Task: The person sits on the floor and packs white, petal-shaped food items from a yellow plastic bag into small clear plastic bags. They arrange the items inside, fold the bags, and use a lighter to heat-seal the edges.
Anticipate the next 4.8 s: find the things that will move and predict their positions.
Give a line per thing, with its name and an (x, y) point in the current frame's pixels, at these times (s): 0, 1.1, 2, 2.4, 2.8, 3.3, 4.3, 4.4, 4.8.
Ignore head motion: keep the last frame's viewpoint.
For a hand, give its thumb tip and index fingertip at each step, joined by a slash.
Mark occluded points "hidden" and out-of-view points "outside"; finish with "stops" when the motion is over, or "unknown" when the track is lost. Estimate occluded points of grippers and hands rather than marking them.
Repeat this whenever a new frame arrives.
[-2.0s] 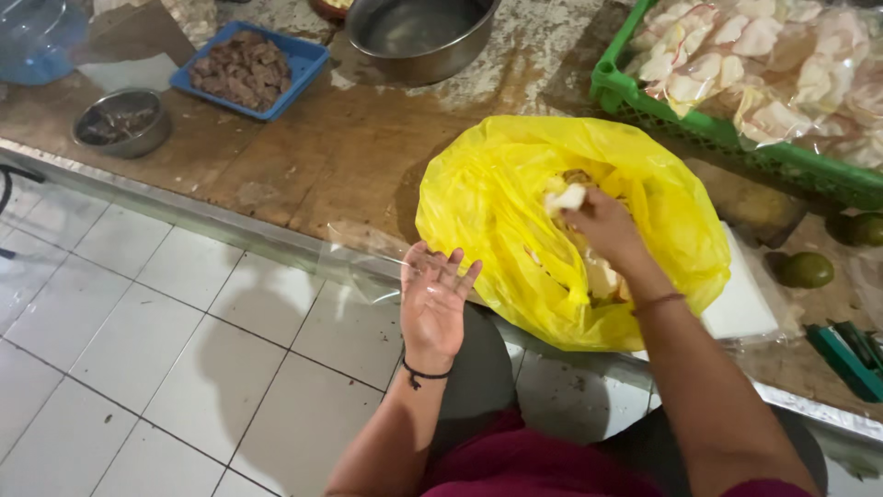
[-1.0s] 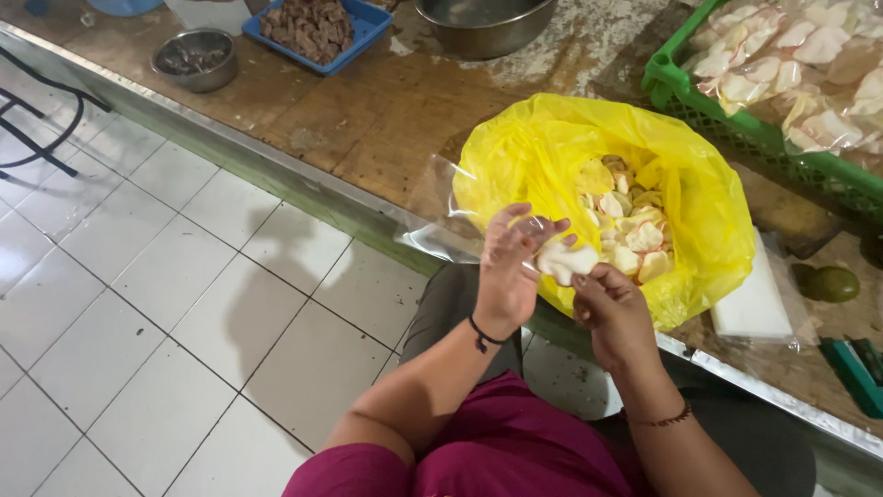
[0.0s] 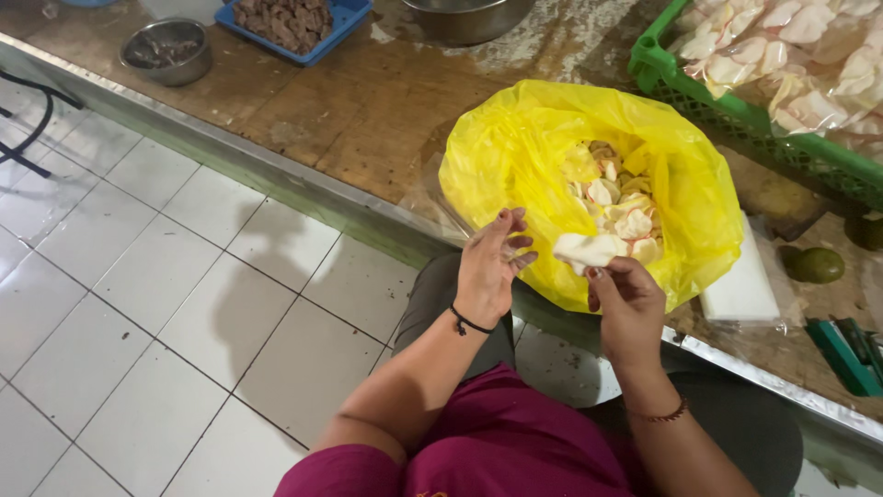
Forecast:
small clear plastic bag: (472, 214) (461, 224) (469, 199) (546, 243) (536, 250) (536, 275) (511, 277) (502, 280) (485, 260)
white petal-shaped cracker: (588, 250) (570, 247) (507, 229) (527, 236) (519, 252) (514, 278) (483, 287) (474, 291) (434, 277)
left hand: (506, 209)/(523, 209) (530, 235)/(542, 223) (536, 255)/(543, 232) (464, 239)/(495, 199) (467, 248)/(487, 230) (476, 267)/(493, 252) (462, 275)/(476, 250) (460, 280)/(474, 254) (401, 287)/(414, 264)
right hand: (593, 260)/(593, 254) (568, 255)/(569, 251) (519, 284)/(525, 234) (564, 276)/(552, 250) (564, 300)/(561, 259) (546, 317)/(539, 271) (524, 304)/(507, 280) (520, 305)/(498, 281) (517, 287)/(498, 264)

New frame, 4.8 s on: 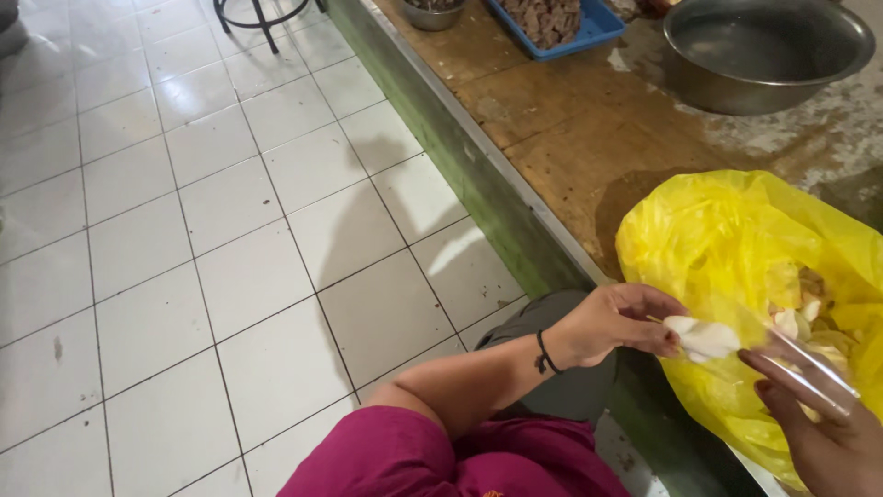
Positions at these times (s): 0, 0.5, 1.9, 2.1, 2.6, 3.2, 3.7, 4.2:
small clear plastic bag: (756, 351) (738, 359) (707, 370) (709, 370) (693, 367) (692, 374) (667, 354) (659, 328)
white petal-shaped cracker: (702, 338) (701, 343) (663, 346) (670, 348) (653, 351) (651, 359) (636, 347) (624, 323)
left hand: (666, 329)/(680, 316) (665, 333)/(677, 313) (658, 338)/(670, 323) (662, 345)/(674, 319) (650, 336)/(660, 330) (648, 329)/(654, 326) (650, 322)/(657, 319) (616, 297)/(628, 290)
right hand: (761, 389)/(751, 359) (744, 387)/(744, 355) (730, 403)/(703, 355) (740, 401)/(715, 361) (717, 405)/(691, 357) (724, 409)/(689, 364) (693, 385)/(669, 349) (691, 370)/(677, 340)

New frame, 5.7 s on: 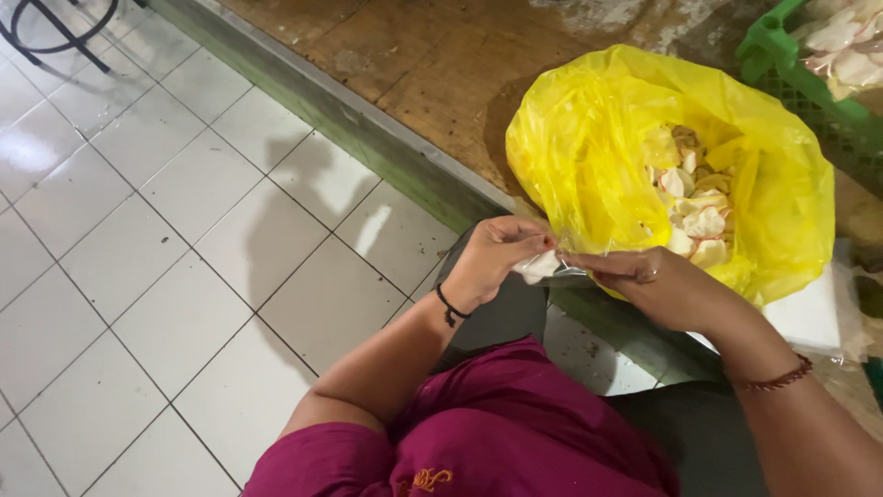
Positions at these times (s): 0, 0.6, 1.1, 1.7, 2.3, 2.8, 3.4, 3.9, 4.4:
small clear plastic bag: (579, 266) (590, 263) (526, 169) (520, 160) (521, 222) (550, 284) (546, 302) (550, 322) (551, 321)
white petal-shaped cracker: (537, 265) (546, 259) (494, 164) (487, 157) (486, 215) (497, 269) (504, 288) (507, 292) (511, 292)
pink-edged white cracker: hidden hidden hidden (697, 110) (674, 245) (618, 295) (574, 314) (560, 328) (562, 305)
left hand: (550, 236)/(557, 233) (542, 238)/(552, 232) (478, 136)/(485, 129) (470, 132)/(477, 126) (471, 188)/(482, 178) (486, 241)/(498, 237) (502, 261)/(517, 258) (506, 260)/(521, 260) (511, 273)/(529, 262)
right hand: (598, 280)/(571, 259) (605, 280)/(578, 246) (741, 93)/(737, 86) (686, 106)/(709, 101) (684, 251)/(705, 231) (626, 319)/(637, 303) (607, 344)/(606, 326) (621, 378)/(594, 363) (604, 376)/(562, 341)

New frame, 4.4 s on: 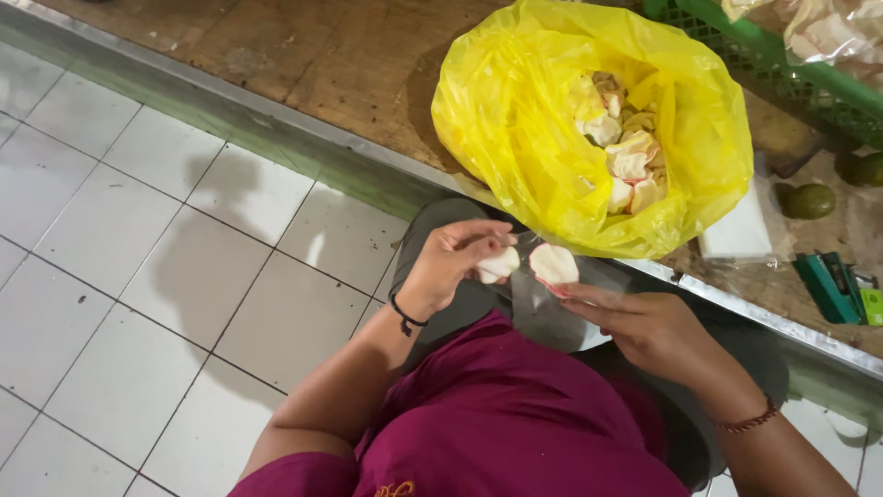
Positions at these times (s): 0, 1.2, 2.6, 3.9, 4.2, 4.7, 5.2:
small clear plastic bag: (545, 283) (532, 275) (530, 279) (515, 291) (506, 291) (499, 284) (499, 279)
white petal-shaped cracker: (497, 264) (490, 273) (470, 262) (454, 272) (449, 275) (452, 278) (455, 280)
pink-edged white cracker: (553, 265) (528, 252) (507, 254) (494, 268) (477, 265) (467, 264) (455, 250)
left hand: (493, 244)/(507, 229) (495, 254)/(500, 220) (498, 264)/(484, 230) (479, 290)/(475, 234) (478, 291)/(477, 239) (474, 287)/(478, 251) (462, 266)/(463, 232)
right hand: (609, 326)/(564, 301) (567, 301)/(546, 270) (554, 318)/(533, 275) (547, 338)/(519, 295) (535, 338)/(506, 297) (525, 324)/(499, 288) (556, 320)/(519, 268)

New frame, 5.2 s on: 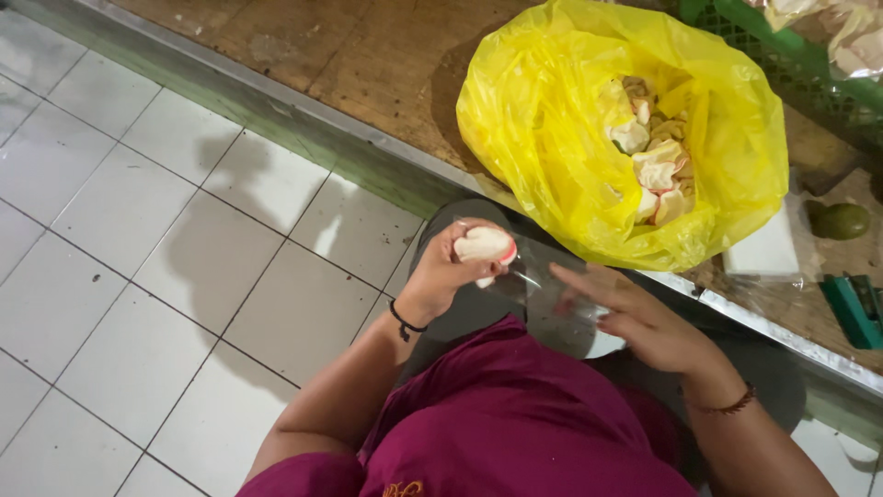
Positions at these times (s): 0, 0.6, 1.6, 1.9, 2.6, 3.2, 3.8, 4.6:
small clear plastic bag: (531, 279) (541, 275) (488, 240) (495, 187) (464, 33) (467, 35) (485, 88) (536, 184)
white petal-shaped cracker: (484, 277) hidden (461, 232) (464, 177) (430, 12) (437, 17) (453, 68) (499, 159)
pink-edged white cracker: (486, 246) (497, 253) (463, 191) (470, 135) outside outside (457, 32) (507, 113)
left hand: (493, 263)/(495, 228) (514, 274)/(515, 233) (448, 198)/(453, 166) (449, 138)/(461, 110) outside outside (439, 33)/(451, 9) (489, 119)/(495, 80)
right hand: (593, 325)/(557, 268) (549, 315)/(535, 267) (550, 313)/(516, 262) (558, 295)/(515, 265) (644, 3)/(648, 0) outside (682, 83)/(679, 73) (736, 140)/(726, 125)

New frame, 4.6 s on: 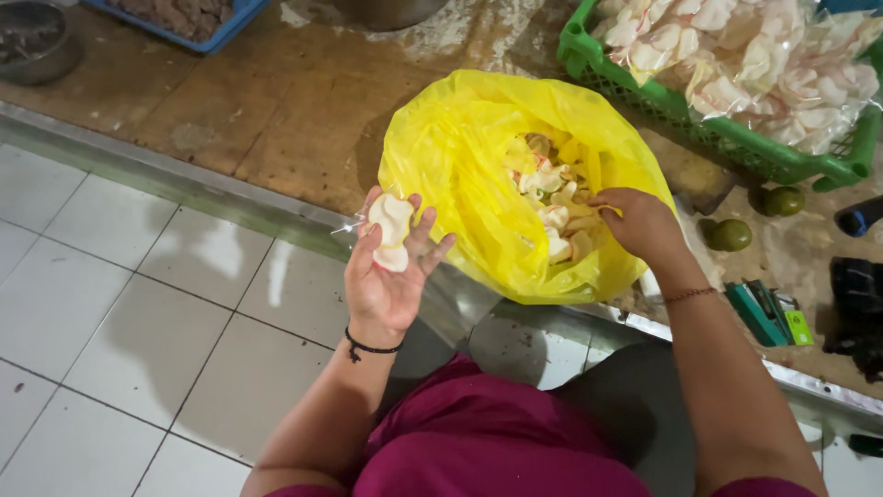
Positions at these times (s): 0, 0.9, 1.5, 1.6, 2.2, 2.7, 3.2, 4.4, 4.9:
small clear plastic bag: (425, 273) (416, 281) (414, 250) (415, 253) (437, 255) (441, 264) (429, 275) (440, 276) (447, 283)
white petal-shaped cracker: (390, 257) (379, 269) (387, 241) (391, 243) (398, 257) (418, 270) (413, 277) (417, 277) (421, 287)
pink-edged white cracker: (390, 218) (376, 229) (378, 203) (382, 206) (383, 220) (402, 233) (403, 239) (420, 236) (422, 249)
white triangular cracker: hidden hidden (523, 292) (524, 284) (498, 276) (481, 283) (456, 296) (451, 294) (454, 306)
left hand: (374, 228)/(379, 190) (360, 244)/(361, 201) (368, 215)/(362, 179) (372, 217)/(366, 180) (380, 236)/(359, 190) (403, 247)/(375, 200) (396, 254)/(370, 208) (442, 272)/(428, 231) (444, 278)/(442, 245)
right hand: (591, 206)/(583, 193) (559, 202)/(561, 193) (554, 285)/(559, 276) (557, 284)/(560, 277) (527, 282)/(533, 278) (504, 295)/(504, 288) (475, 328)/(467, 306) (476, 326)/(466, 279) (471, 314)/(468, 298)

